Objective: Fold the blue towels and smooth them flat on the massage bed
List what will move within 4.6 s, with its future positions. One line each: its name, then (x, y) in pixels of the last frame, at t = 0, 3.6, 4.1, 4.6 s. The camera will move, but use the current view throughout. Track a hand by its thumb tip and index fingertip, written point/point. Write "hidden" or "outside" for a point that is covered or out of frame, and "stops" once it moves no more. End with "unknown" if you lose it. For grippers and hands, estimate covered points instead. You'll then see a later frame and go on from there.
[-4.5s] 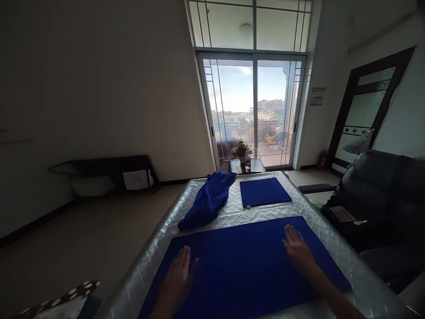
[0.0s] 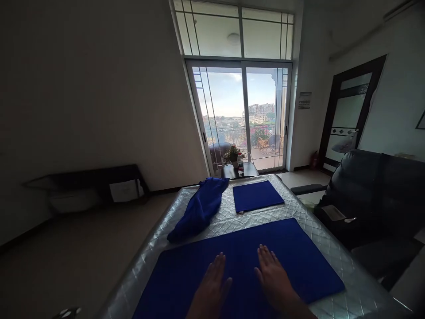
left hand: (216, 284)/(214, 260) (235, 247)/(241, 237) (207, 250)/(205, 240) (176, 256)/(171, 247)
right hand: (264, 268)/(263, 251) (236, 247)/(233, 234) (255, 237)/(255, 228) (290, 226)/(288, 221)

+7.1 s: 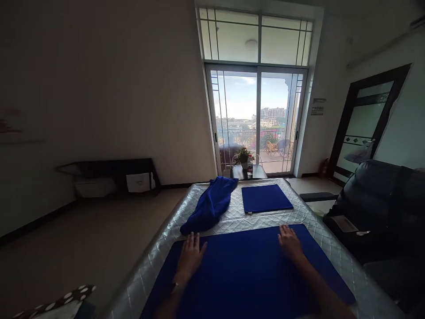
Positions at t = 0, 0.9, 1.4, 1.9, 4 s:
right hand: (276, 234)/(276, 227) (256, 242)/(255, 231) (300, 233)/(302, 225) unknown

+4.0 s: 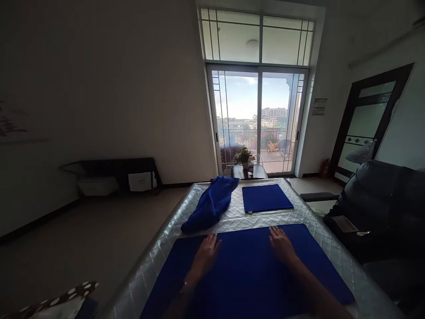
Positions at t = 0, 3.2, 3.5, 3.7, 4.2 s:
left hand: (227, 244)/(226, 235) (182, 265)/(195, 252) (212, 250)/(206, 241) (241, 246)/(241, 235) (245, 248)/(246, 239)

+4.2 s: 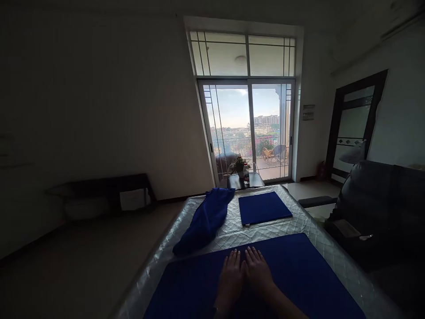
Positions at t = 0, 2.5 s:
left hand: (242, 266)/(244, 255) (212, 267)/(214, 254)
right hand: (245, 265)/(241, 251) (266, 251)/(266, 241)

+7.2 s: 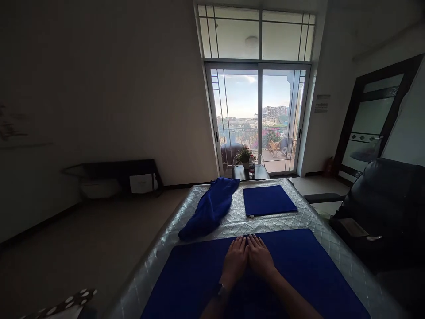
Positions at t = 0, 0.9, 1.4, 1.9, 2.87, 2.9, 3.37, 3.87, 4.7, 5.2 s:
right hand: (249, 250)/(246, 238) (304, 238)/(305, 229) (305, 237)/(304, 230) (264, 245)/(262, 236) (298, 239)/(296, 230) (300, 239)/(298, 230) (303, 239)/(304, 229) (298, 238)/(297, 228) (263, 247)/(262, 235) (306, 238)/(304, 231)

